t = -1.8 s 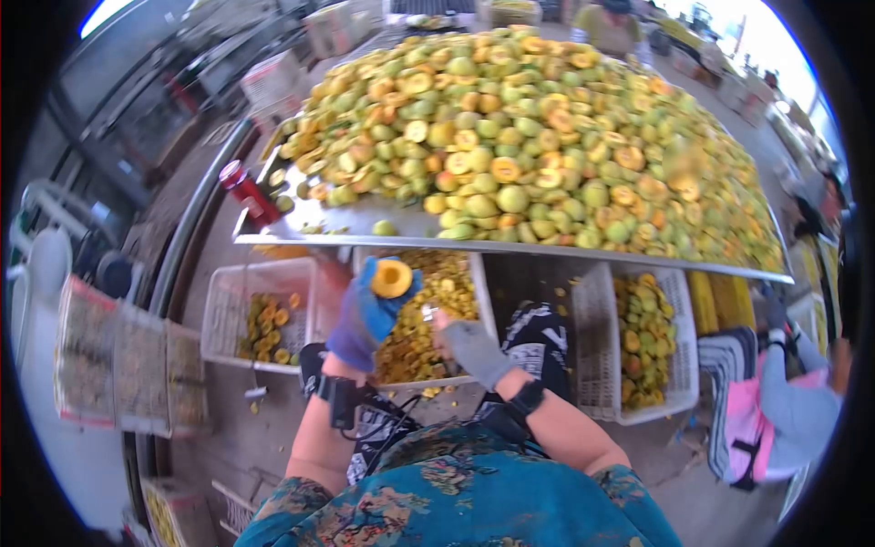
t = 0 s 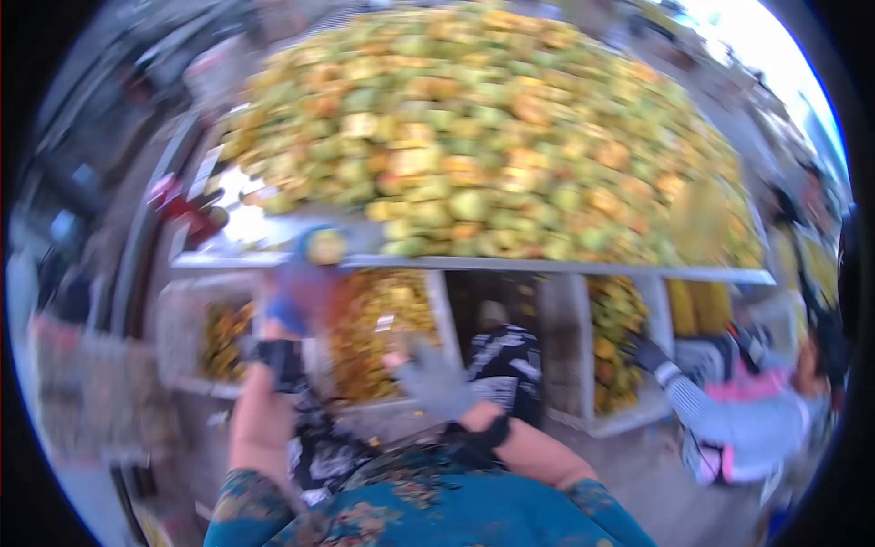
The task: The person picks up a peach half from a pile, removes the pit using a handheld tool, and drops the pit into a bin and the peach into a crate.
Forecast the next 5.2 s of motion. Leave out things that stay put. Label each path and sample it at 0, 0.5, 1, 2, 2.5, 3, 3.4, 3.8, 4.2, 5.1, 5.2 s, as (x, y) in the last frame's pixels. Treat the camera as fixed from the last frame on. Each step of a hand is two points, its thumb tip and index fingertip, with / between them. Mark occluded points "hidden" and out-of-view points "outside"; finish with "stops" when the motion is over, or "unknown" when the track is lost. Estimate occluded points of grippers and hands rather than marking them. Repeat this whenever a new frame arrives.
wooden-handled pitting tool: (395, 342) (348, 399) (342, 422) (366, 415) (369, 417) (365, 392) (362, 380) (384, 360) (388, 366) (399, 343) (405, 333)
green peach half: (325, 246) (332, 369) (324, 390) (356, 389) (351, 396) (339, 343) (339, 364) (323, 381) hidden hidden hidden
yellow-orange peach half: (381, 210) (381, 210) (381, 210) (381, 210) (381, 210) (381, 210) (381, 210) (381, 210) (381, 210) (346, 220) (333, 237)
peach pit with yellow flesh: hidden (325, 383) (315, 411) hidden hidden (358, 370) (345, 361) (389, 344) hidden hidden hidden
left hand: (334, 253)/(334, 236) (272, 370)/(322, 343) (261, 386)/(320, 375) (311, 372)/(363, 382) (329, 387)/(372, 401) (331, 349)/(333, 331) (323, 357)/(323, 345) (281, 369)/(285, 358) (267, 278)/(261, 256) (343, 217)/(344, 199) (314, 231)/(336, 217)
right hand: (390, 357)/(398, 341) (336, 418)/(347, 389) (326, 443)/(340, 420) (355, 438)/(359, 425) (361, 439)/(372, 443) (362, 388)/(372, 417) (352, 381)/(364, 375) (375, 367)/(392, 360) (373, 370)/(383, 373) (393, 341)/(397, 348) (400, 334)/(401, 342)

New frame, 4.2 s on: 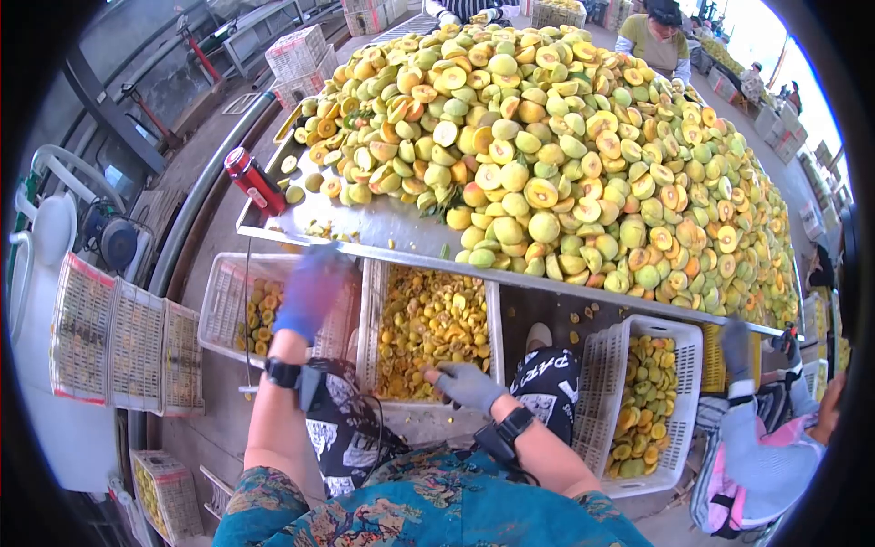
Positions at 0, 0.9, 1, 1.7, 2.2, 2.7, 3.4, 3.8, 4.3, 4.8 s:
wooden-handled pitting tool: (443, 371) (458, 350) (466, 341) (441, 351) (419, 365) (408, 376) (414, 375) (418, 374) (411, 384) (407, 387)
yellow-orange peach half: (459, 217) (430, 224) (417, 239) (407, 344) (389, 342) (390, 359) (395, 359) (401, 357) (393, 369) (411, 366)
reddish-brown peach pit: hidden hidden (419, 239) (405, 343) (392, 338) (395, 358) (398, 360) (401, 360) (391, 375) hidden
left hand: (341, 267)/(336, 244) (429, 221)/(429, 204) (400, 230)/(420, 220) (401, 340)/(409, 323) (363, 324)/(393, 320) (371, 338)/(398, 335) (364, 328)/(398, 336) (376, 334)/(398, 334) (402, 352)/(413, 353) (406, 342)/(422, 347)
right hand: (429, 373)/(435, 377) (454, 347)/(453, 355) (462, 341)/(459, 350) (423, 366)/(440, 351) (407, 378)/(414, 370) (397, 390)/(413, 374) (411, 394)/(412, 370) (415, 391)/(418, 371) (403, 400)/(420, 393) (401, 400)/(406, 412)

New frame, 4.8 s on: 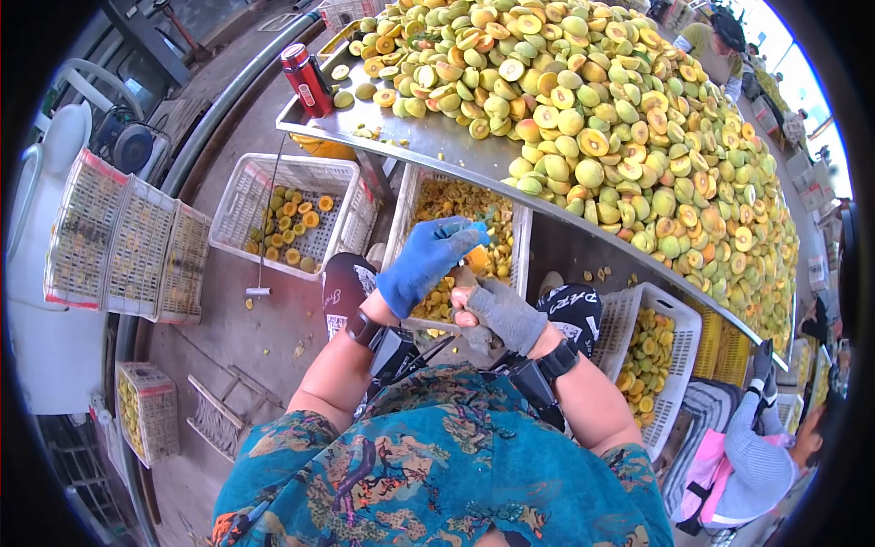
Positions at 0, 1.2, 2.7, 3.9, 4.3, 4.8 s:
wooden-handled pitting tool: (463, 279) (479, 262) (478, 262) (470, 256) (458, 272) (463, 285)
yellow-orange peach half: (474, 257) (437, 232) hidden hidden hidden hidden
green peach half: (530, 186) (530, 186) (530, 186) (454, 235) (443, 242) (454, 253)
left hand: (476, 231)/(482, 244) (417, 204)/(435, 207) (381, 155)/(378, 135) (425, 191)/(468, 211) (394, 194)/(457, 220) (441, 198)/(473, 244)
right hand: (456, 291)/(456, 307) (484, 249)/(476, 270) (472, 275)/(479, 262) (457, 270)/(473, 253) (441, 286)/(452, 274) (450, 302)/(457, 308)

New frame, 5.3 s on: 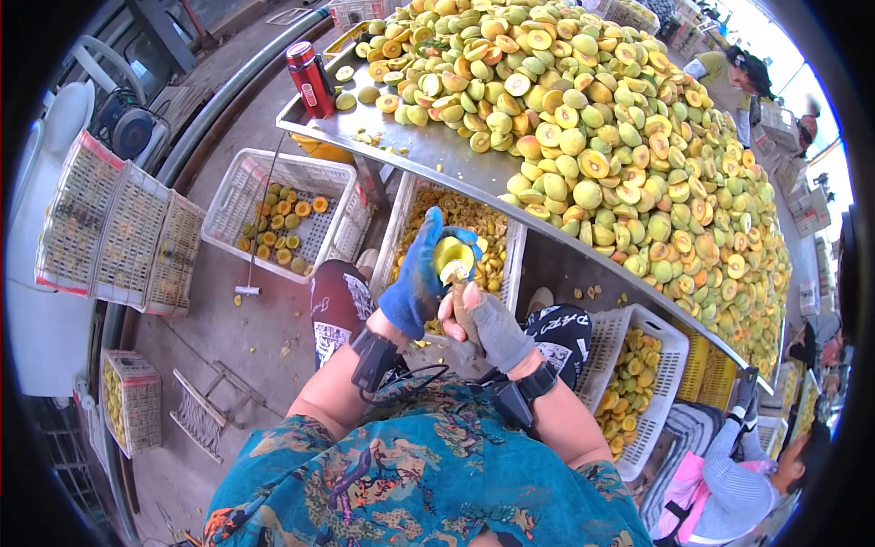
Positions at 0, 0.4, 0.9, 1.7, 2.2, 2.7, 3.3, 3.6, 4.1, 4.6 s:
wooden-handled pitting tool: (462, 304) (464, 272) (456, 273) (473, 285) (484, 288) (487, 256) (467, 288) (466, 303) (486, 304) (517, 293)
green peach half: (453, 257) (431, 264) (423, 253) hidden hidden hidden hidden hidden hidden hidden
yellow-green peach half: (509, 200) (509, 200) (509, 200) (509, 200) (534, 190) (476, 233) (467, 252) (468, 271) hidden hidden
peach pit with pale flesh: (453, 272) (462, 250) hidden hidden hidden hidden hidden hidden hidden hidden
left hand: (434, 214)/(469, 236) (420, 240)/(431, 228) (409, 238)/(415, 235) (370, 159)/(359, 135) (533, 194)/(535, 180) (474, 208)/(490, 211) (453, 203)/(488, 237) (465, 221)/(492, 268) (333, 168)/(320, 144) (529, 192)/(521, 169)
right hand: (470, 287)/(445, 319) (453, 277)/(446, 283) (447, 285)/(460, 269) (466, 291)/(472, 286) (479, 289)/(481, 285) (477, 265)/(487, 256) (449, 298)/(461, 286) (455, 317)/(447, 327) (508, 285)/(457, 305) (535, 277)/(489, 297)

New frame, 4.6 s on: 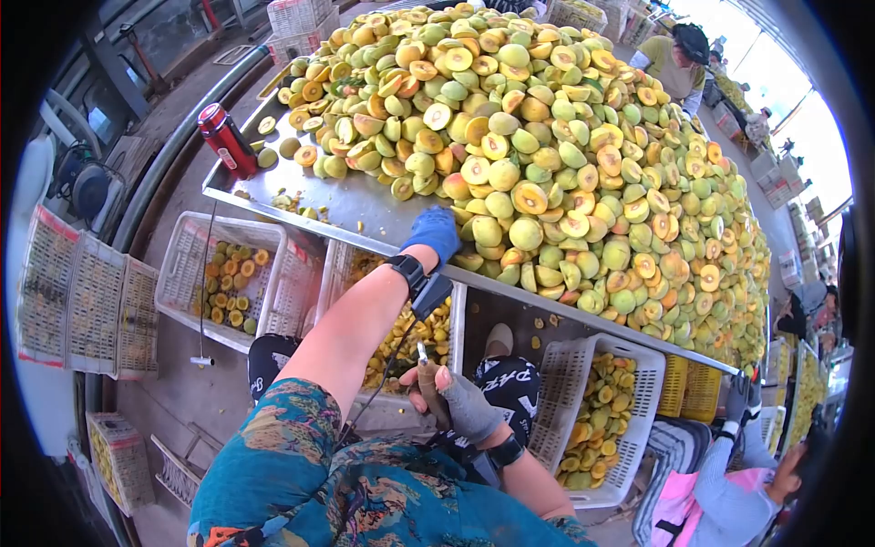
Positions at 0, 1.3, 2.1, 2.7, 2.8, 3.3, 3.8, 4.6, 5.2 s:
wooden-handled pitting tool: (429, 382) (378, 391) (374, 403) (396, 376) (413, 363) (444, 361) (417, 344) (350, 407) (352, 426)
orange-fleshed peach half: hidden (349, 381) (369, 374) hidden hidden hidden hidden hidden hidden
yellow peach half: hidden hidden hidden hidden hidden hidden (382, 302) (317, 389) (324, 415)
peach pit with yellow flesh: hidden (357, 378) (367, 380) (390, 346) (397, 327) hidden hidden hidden hidden
brown peach pit: hidden hidden hidden hidden hidden hidden (381, 302) (319, 396) (324, 424)
left hand: (459, 240)/(449, 214) (319, 350)/(369, 338) (354, 320)/(389, 341) (238, 255)/(230, 245) (271, 241)/(259, 220) (485, 240)/(501, 236) (366, 267)/(401, 274) (249, 364)/(337, 358) (283, 355)/(356, 406)
right hand: (444, 368)/(404, 383) (362, 406)/(377, 379) (367, 425)/(374, 433) (398, 361)/(382, 377) (418, 338)/(400, 361) (457, 334)/(431, 357) (402, 359)/(410, 340) (333, 418)/(351, 400) (344, 441)/(350, 449)

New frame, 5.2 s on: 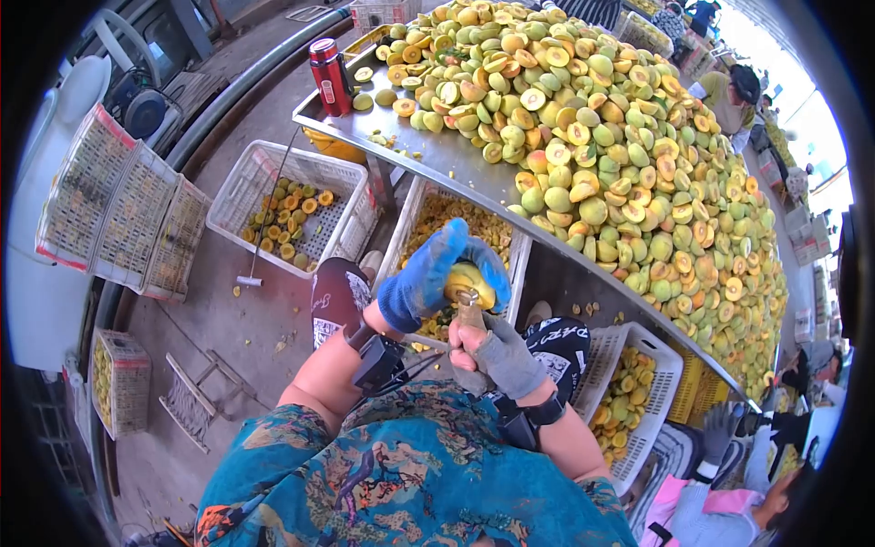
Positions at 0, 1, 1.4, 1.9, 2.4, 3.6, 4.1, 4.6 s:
wooden-handled pitting tool: (469, 316) (465, 274) (458, 269) (488, 276) (502, 286) (478, 275) (473, 304) (485, 299)
yellow peach half: (468, 286) (435, 237) (442, 225) (341, 162) hidden hidden hidden hidden
yellow-orange peach half: hidden (526, 180) (526, 180) (526, 180) hidden (480, 238) (469, 269) (468, 240)
peach pit with yellow flesh: hidden hidden hidden hidden hidden (477, 246) (485, 256) (492, 266)
left hand: (454, 218)/(493, 286) (421, 215)/(434, 203) (438, 230)/(439, 211) (341, 154)/(334, 130) (537, 189)/(518, 177) (452, 218)/(477, 215) (449, 217)/(491, 258) (473, 247)/(474, 218)
right hand: (461, 327)/(454, 345) (451, 285)/(466, 273) (446, 279)/(462, 269) (480, 278)/(492, 280) (495, 290)/(503, 289) (459, 285)/(476, 276) (459, 319)/(469, 315) (499, 282)/(462, 301)

